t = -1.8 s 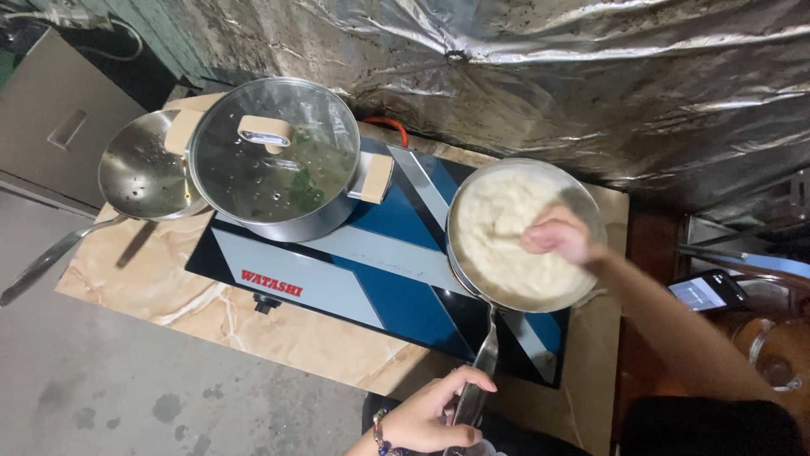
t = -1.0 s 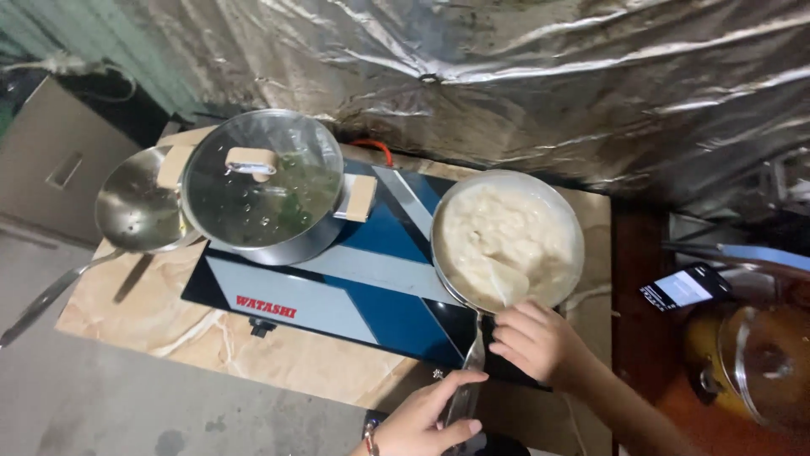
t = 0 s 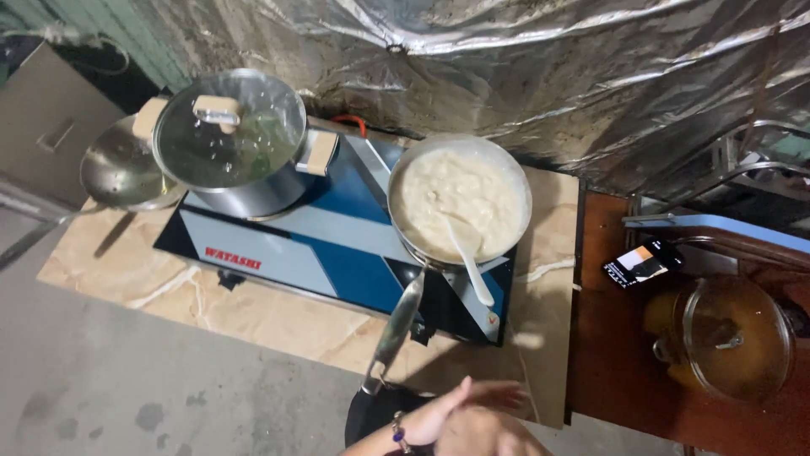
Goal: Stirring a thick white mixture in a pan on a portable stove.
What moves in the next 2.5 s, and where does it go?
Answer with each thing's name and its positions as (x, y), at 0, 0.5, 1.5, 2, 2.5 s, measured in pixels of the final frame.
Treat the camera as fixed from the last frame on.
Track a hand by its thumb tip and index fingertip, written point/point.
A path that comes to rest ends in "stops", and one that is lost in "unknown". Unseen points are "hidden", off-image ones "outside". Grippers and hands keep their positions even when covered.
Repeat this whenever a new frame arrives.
left hand: (465, 374)/(521, 389) (470, 445)/outside outside outside (391, 452)/(412, 444)
right hand: (469, 419)/(480, 443) outside unknown

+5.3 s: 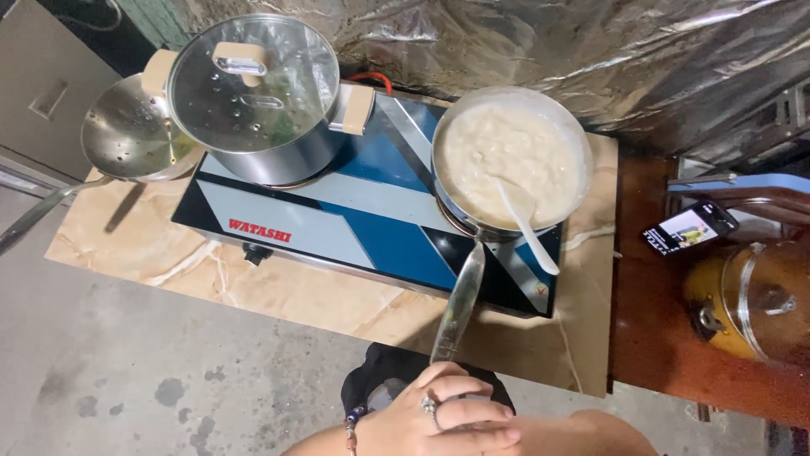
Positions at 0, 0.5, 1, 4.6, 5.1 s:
left hand: outside/(518, 431) outside/(589, 455) outside outside outside

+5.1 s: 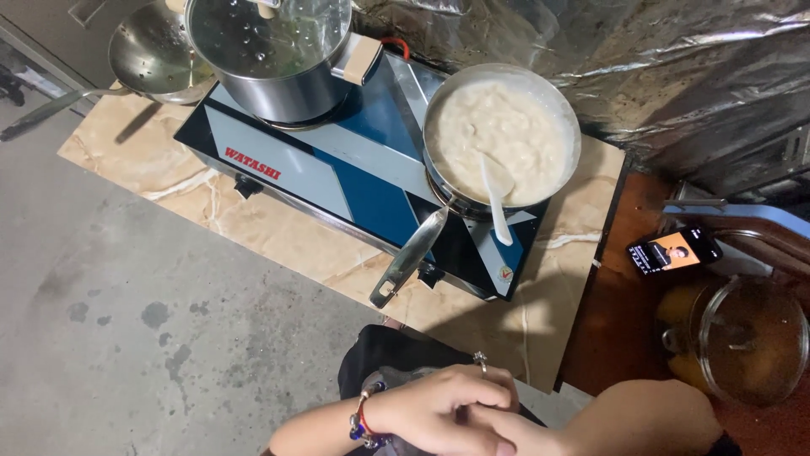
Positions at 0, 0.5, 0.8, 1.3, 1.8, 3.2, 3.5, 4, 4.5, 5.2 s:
white plastic rice paddle: (495, 198) (495, 198) (482, 185) (489, 174) (479, 177) (522, 150) (581, 148) (503, 146) (514, 156) (549, 139)
left hand: (506, 447)/(494, 431) (370, 386)/(418, 368) (327, 310)/(366, 308) (301, 243)/(327, 255) (303, 257)/(311, 271) (295, 323)/(299, 318) (296, 290)/(304, 290) (396, 301)/(403, 272) (408, 288)/(421, 257) (405, 290)/(422, 259)

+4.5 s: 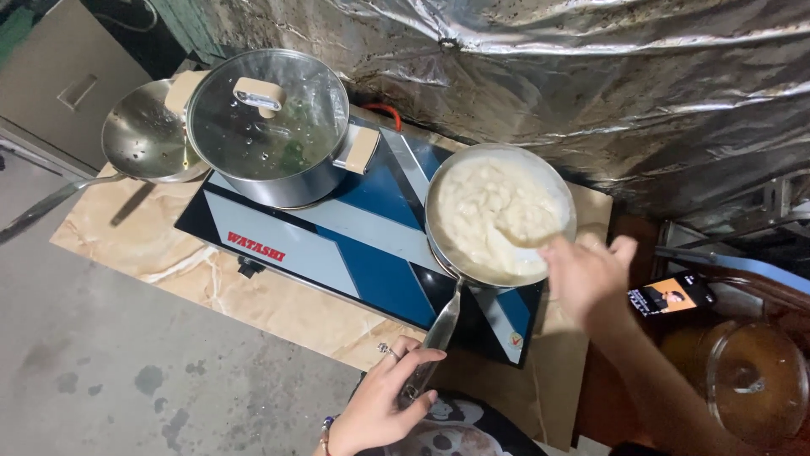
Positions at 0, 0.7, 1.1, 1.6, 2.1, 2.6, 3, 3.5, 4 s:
white plastic rice paddle: (525, 255) (551, 221) (524, 243) (564, 211) (524, 257) (553, 195) (503, 215) (558, 215) (497, 194)
right hand: (548, 248)/(572, 253) (572, 211)/(596, 218) (539, 241)/(554, 243) (601, 227)/(602, 210) (560, 269)/(571, 281) (591, 192)/(594, 201) (541, 228)/(539, 223) (611, 217)/(613, 222) (533, 194)/(520, 188)

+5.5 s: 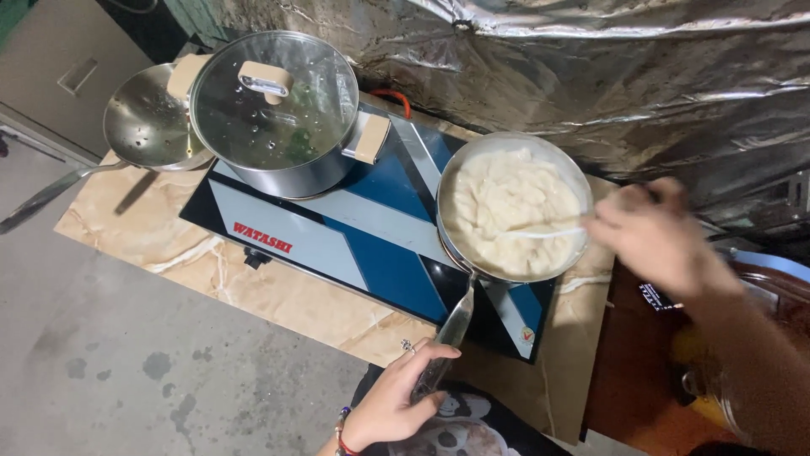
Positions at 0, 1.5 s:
white plastic rice paddle: (551, 232) (535, 179)
right hand: (616, 223)/(586, 217) (566, 167)/(565, 176)

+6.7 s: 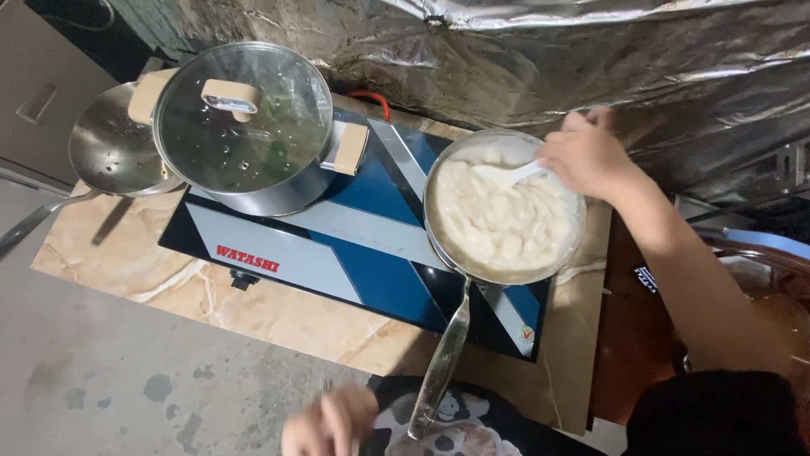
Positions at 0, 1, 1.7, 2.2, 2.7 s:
white plastic rice paddle: (513, 175) (528, 272) (514, 310) (506, 302) (500, 292)
left hand: outside (364, 335)/(364, 336) (367, 332)/(364, 335) (370, 332)/(367, 335) outside/(559, 407)
right hand: (544, 158)/(540, 165) (562, 267)/(558, 267) (516, 328)/(519, 334) (526, 347)/(506, 327) (484, 349)/(487, 341)

